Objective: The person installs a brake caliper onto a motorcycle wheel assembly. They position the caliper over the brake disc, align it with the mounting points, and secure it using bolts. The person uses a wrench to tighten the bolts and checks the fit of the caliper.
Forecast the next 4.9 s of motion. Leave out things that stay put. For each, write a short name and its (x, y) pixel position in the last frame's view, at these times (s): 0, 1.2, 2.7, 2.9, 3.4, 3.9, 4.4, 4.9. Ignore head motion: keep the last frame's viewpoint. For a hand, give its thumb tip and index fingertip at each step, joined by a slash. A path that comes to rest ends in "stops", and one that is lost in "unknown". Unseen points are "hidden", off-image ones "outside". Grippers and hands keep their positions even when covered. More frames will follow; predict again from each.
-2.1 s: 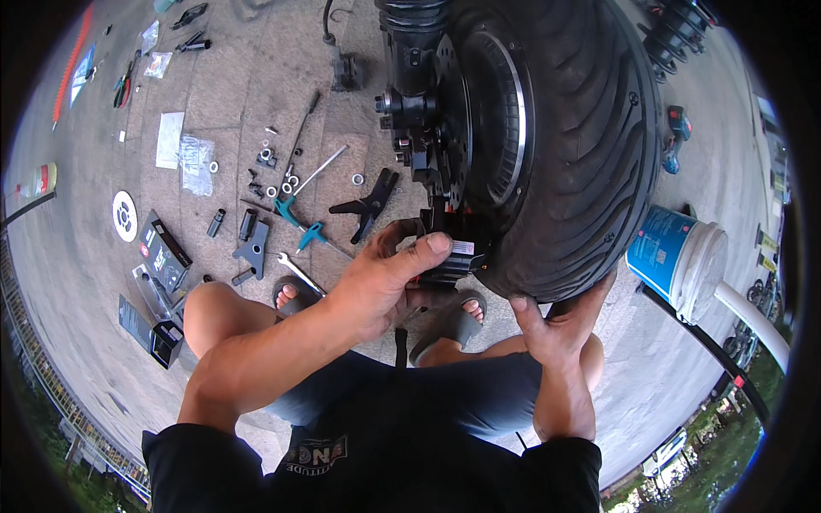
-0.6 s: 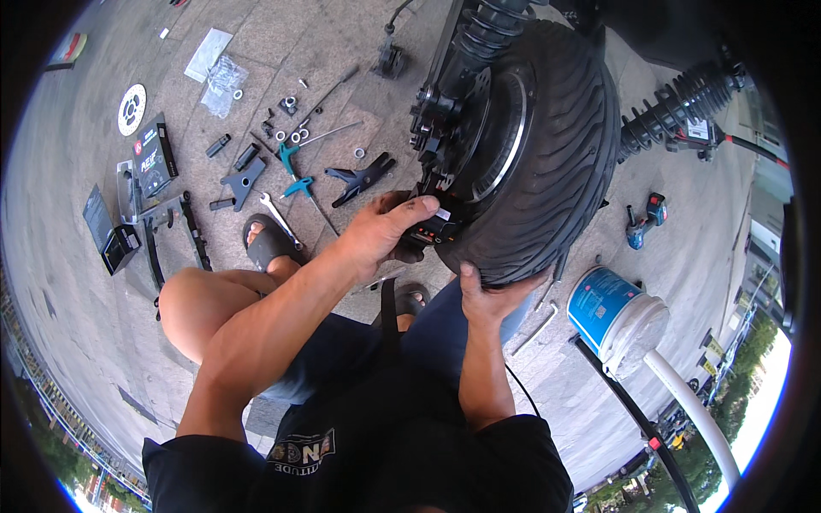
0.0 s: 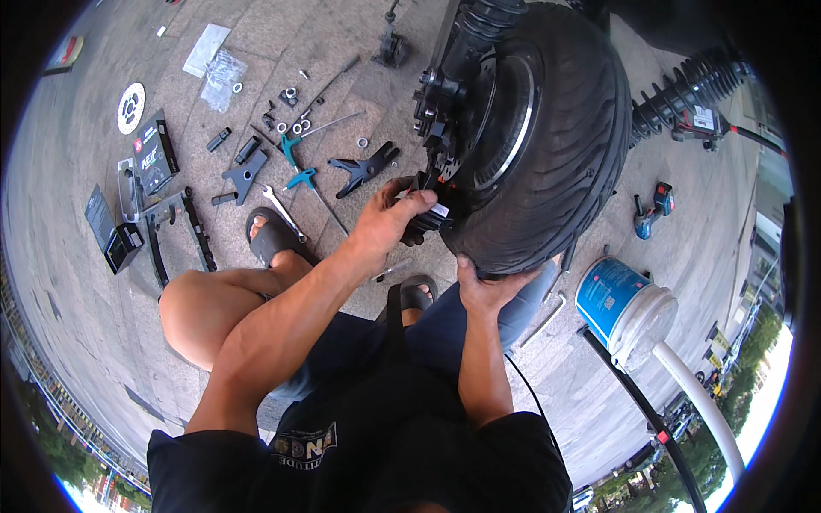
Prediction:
left hand: (431, 194)/(426, 188) (431, 197)/(424, 184) (436, 168)/(440, 187) (440, 165)/(442, 190) (436, 185)/(433, 190) (433, 209)/(418, 182) (419, 221)/(415, 178) (418, 218)/(419, 178)
right hand: (458, 258)/(542, 245) (451, 253)/(535, 244) (474, 243)/(566, 223) (470, 245)/(564, 226) (460, 251)/(547, 238) (456, 258)/(534, 243) (451, 260)/(536, 245) (447, 263)/(536, 248)

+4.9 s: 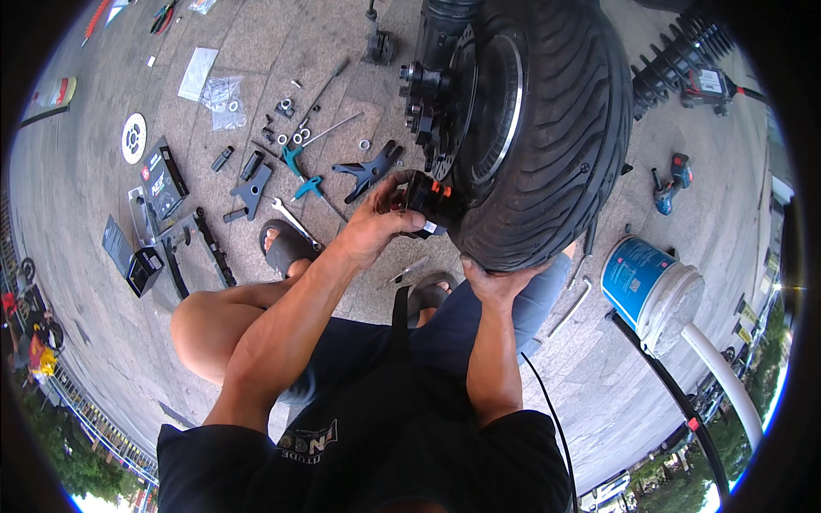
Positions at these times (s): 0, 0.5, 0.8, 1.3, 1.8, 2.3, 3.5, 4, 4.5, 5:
black brake caliper with orange pads: (430, 205) (399, 283) (412, 301) (404, 290) (413, 324) (407, 307) (402, 266) (398, 269) (398, 250) (414, 249)
left hand: (421, 219)/(420, 177) (378, 329)/(397, 237) (401, 350)/(419, 268) (394, 337)/(403, 253) (393, 375)/(417, 287) (385, 354)/(380, 225) (416, 314)/(393, 223) (413, 315)/(390, 224) (401, 274)/(389, 204) (400, 294)/(405, 226)
right hand: (459, 261)/(550, 238) (430, 349)/(464, 290) (424, 330)/(438, 267) (413, 326)/(423, 262) (423, 360)/(428, 292) (404, 341)/(419, 284) (407, 287)/(408, 220) (407, 291)/(408, 220) (408, 276)/(417, 210) (415, 292)/(431, 215)

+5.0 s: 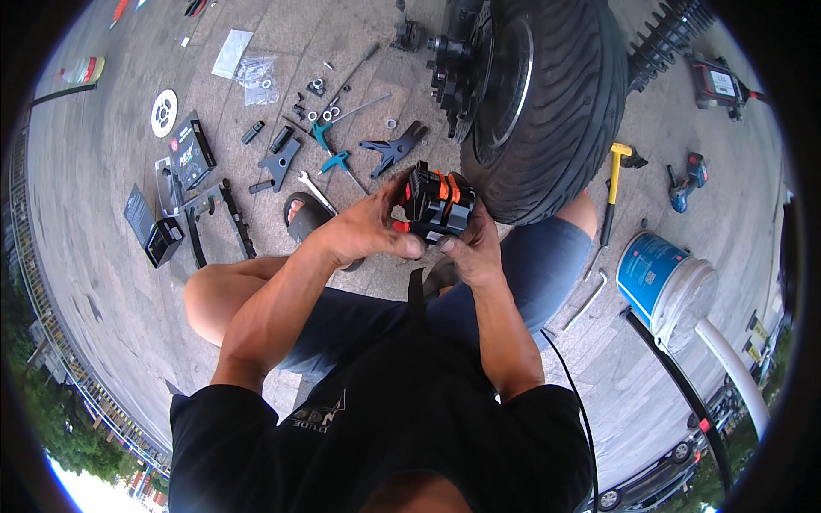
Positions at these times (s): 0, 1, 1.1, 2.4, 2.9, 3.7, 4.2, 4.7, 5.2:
black brake caliper with orange pads: (436, 204) (438, 179) (433, 180) (420, 229) (415, 241) (416, 249) (418, 229) (413, 219) (410, 230)
left hand: (422, 237)/(428, 185) (432, 178)/(433, 180) (428, 180)/(429, 182) (421, 239)/(406, 223) (420, 251)/(406, 240) (419, 265)/(413, 252) (424, 243)/(415, 233) (419, 233)/(414, 223) (415, 245)/(400, 230)
right hand: (435, 244)/(453, 178) (483, 210)/(567, 198) (480, 209)/(565, 198) (464, 208)/(532, 191) (461, 203)/(517, 189) (503, 220)/(535, 199) (492, 215)/(521, 191) (536, 198)/(517, 182) (540, 214)/(511, 198)

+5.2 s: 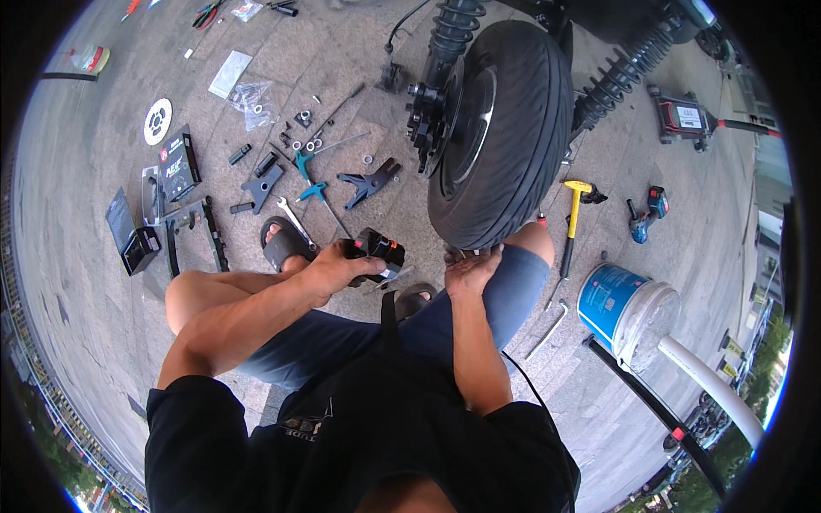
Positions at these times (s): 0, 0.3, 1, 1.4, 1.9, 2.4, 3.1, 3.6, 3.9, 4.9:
left hand: (384, 266)/(371, 255) (383, 266)/(371, 256) (385, 274)/(372, 260) (386, 278)/(378, 268) (386, 275)/(382, 266) (394, 275)/(388, 267) (387, 272)/(374, 259) (391, 274)/(383, 265) (386, 273)/(379, 260) (390, 267)/(384, 258)
right hand: (500, 246)/(474, 231) (491, 236)/(474, 220) (504, 244)/(474, 229) (493, 237)/(473, 222) (505, 242)/(486, 223) (494, 235)/(476, 223) (503, 239)/(473, 224) (498, 235)/(480, 220) (493, 224)/(475, 207) (494, 224)/(473, 208)

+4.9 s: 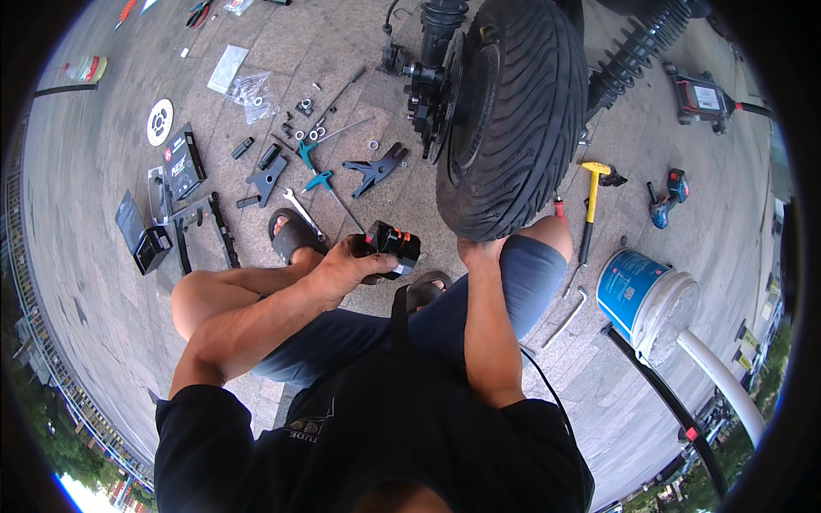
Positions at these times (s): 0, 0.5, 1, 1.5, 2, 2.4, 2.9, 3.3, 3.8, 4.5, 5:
black brake caliper with orange pads: (393, 248) (397, 252) (393, 237) (383, 225) (383, 226) (387, 228) (391, 232) (389, 234) (381, 227) (393, 240) (402, 224)
left hand: (394, 261)/(390, 250) (397, 269)/(393, 256) (382, 251)/(389, 232) (343, 223)/(397, 223) (349, 229)/(392, 216) (372, 244)/(386, 215) (381, 258)/(386, 212) (375, 265)/(381, 209) (384, 267)/(361, 185) (390, 272)/(389, 210) (372, 215)/(386, 223)
right hand: (508, 209)/(486, 193) (520, 219)/(498, 202) (508, 214)/(488, 196) (520, 218)/(499, 202) (511, 208)/(493, 190) (520, 215)/(502, 195) (512, 212)/(493, 194) (512, 214)/(496, 196) (442, 221)/(426, 227) (399, 252)/(396, 214) (404, 248)/(411, 199)

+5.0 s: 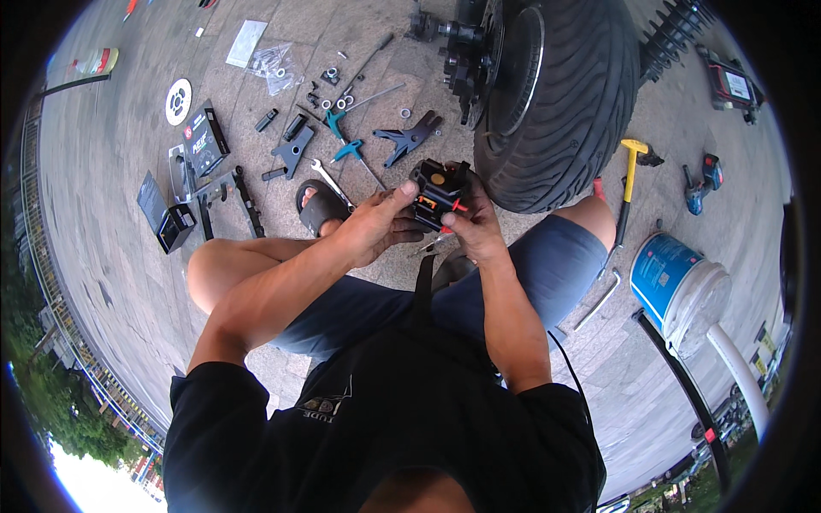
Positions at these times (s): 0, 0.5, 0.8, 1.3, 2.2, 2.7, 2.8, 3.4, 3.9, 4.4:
black brake caliper with orange pads: (439, 194) (440, 185) (440, 158) (464, 152) (471, 152) (474, 152) (474, 151) (430, 186) (426, 197) (426, 189)
left hand: (407, 184)/(421, 193) (432, 189)/(435, 176) (436, 168)/(438, 147) (464, 157)/(462, 145) (479, 142)/(475, 141) (482, 143)/(476, 138) (482, 142)/(476, 137) (410, 159)/(444, 168) (401, 161)/(407, 172) (427, 225)/(407, 156)
right hand: (442, 220)/(449, 167) (433, 220)/(457, 161) (429, 213)/(453, 173) (420, 225)/(433, 194) (413, 234)/(422, 204) (421, 230)/(427, 205) (422, 229)/(428, 206) (459, 193)/(438, 181) (450, 192)/(432, 176) (446, 183)/(433, 180)

